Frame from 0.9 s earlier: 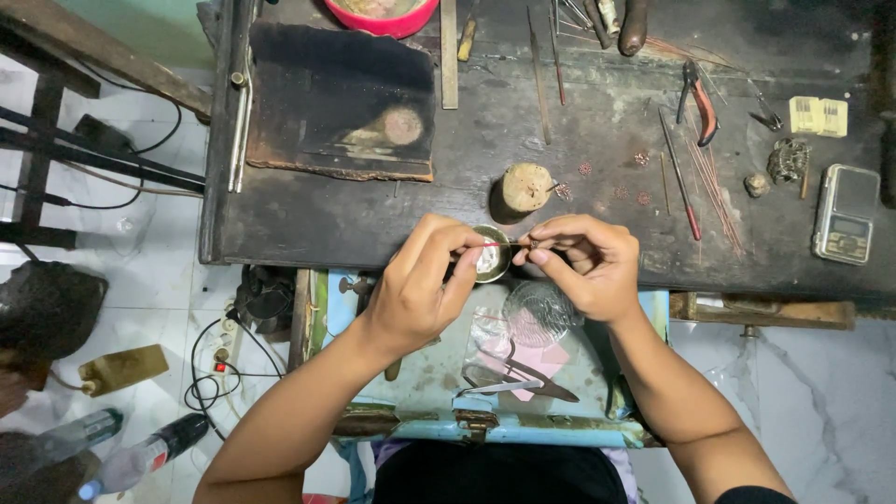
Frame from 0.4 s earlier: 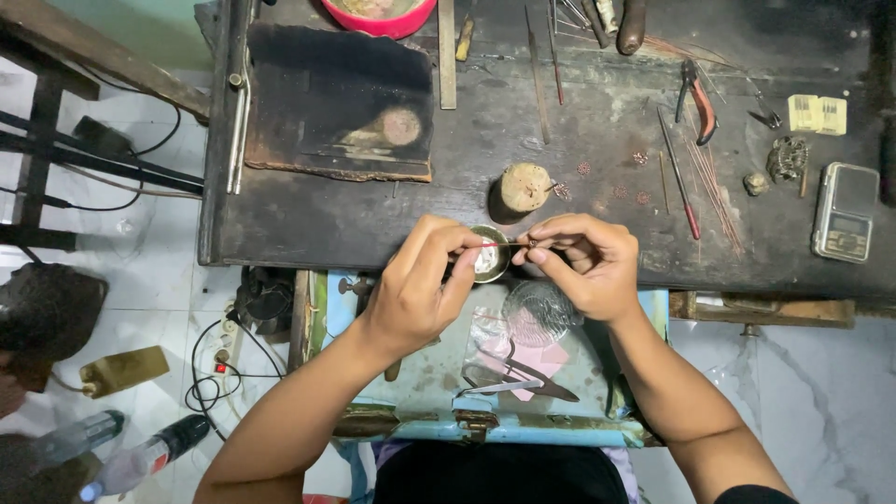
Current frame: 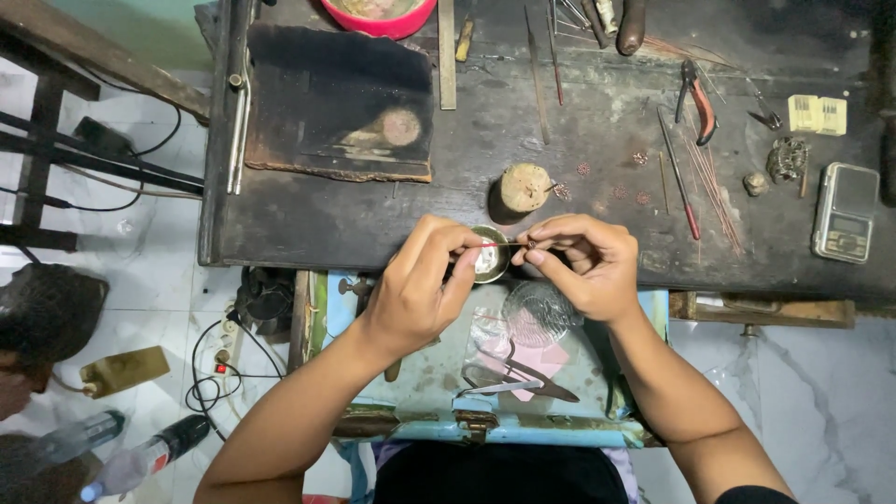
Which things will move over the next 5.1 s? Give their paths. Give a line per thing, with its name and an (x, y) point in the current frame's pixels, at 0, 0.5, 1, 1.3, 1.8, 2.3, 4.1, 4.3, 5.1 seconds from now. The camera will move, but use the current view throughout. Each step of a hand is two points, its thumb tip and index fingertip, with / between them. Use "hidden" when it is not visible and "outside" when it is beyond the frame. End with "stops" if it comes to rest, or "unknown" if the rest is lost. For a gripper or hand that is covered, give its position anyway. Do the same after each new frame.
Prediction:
small red-handled applicator: (487, 245) (474, 244) (458, 240) stops
tiny metal jewelry piece: (525, 245) (524, 245) (532, 237) (522, 223) hidden hidden hidden hidden hidden
light blue workbench drawer: (476, 357) (476, 357) (476, 357) (476, 357) (476, 357) (476, 357) (483, 346) (472, 325) (463, 312)
left hand: (474, 246)/(481, 239) (466, 243)/(469, 238) (462, 242)/(452, 228) (508, 300)/(507, 283) (541, 364)/(525, 354) (533, 354)/(519, 344) (420, 414)/(423, 425) (435, 379)/(417, 371) (391, 360)/(383, 356)
right hand: (526, 253)/(532, 238) (527, 251)/(532, 236) (534, 238)/(536, 222) (523, 225)/(526, 209) (394, 152)/(384, 134) (403, 117)/(414, 115) (500, 402)/(490, 398) (498, 381)/(508, 356) (493, 365)/(511, 343)

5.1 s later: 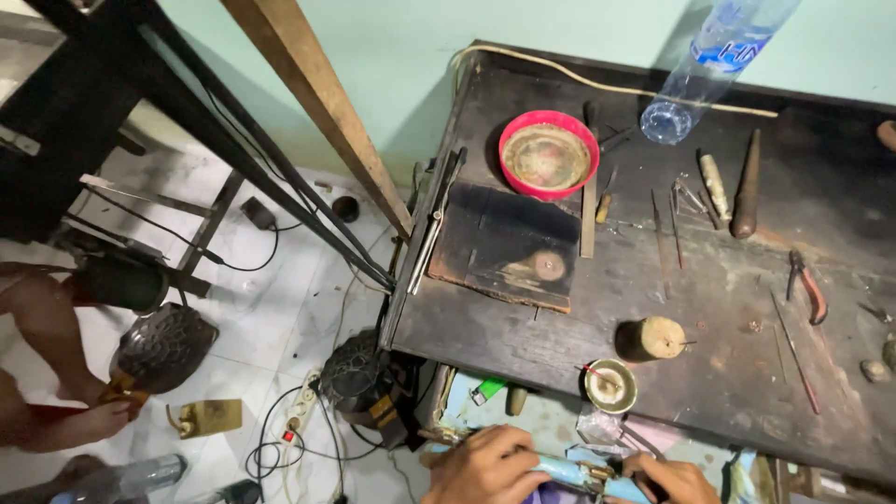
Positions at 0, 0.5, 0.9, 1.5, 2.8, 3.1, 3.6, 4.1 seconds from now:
light blue workbench drawer: (581, 437) (599, 445) stops
brass gas torch with black hose: hidden hidden hidden hidden (369, 284) (321, 306) (373, 385) (475, 181)
left hand: (539, 469)/(529, 464) (376, 249)/(365, 237) (369, 266)/(370, 255) (431, 263)/(432, 261) (383, 278)/(387, 275) (311, 290)/(317, 299) (398, 469)/(412, 466) (461, 194)/(450, 213)
right hand: (607, 498)/(625, 479) outside outside outside/(635, 502) (627, 485)/(629, 472) (625, 491)/(626, 475) outside/(408, 494) outside/(493, 495)

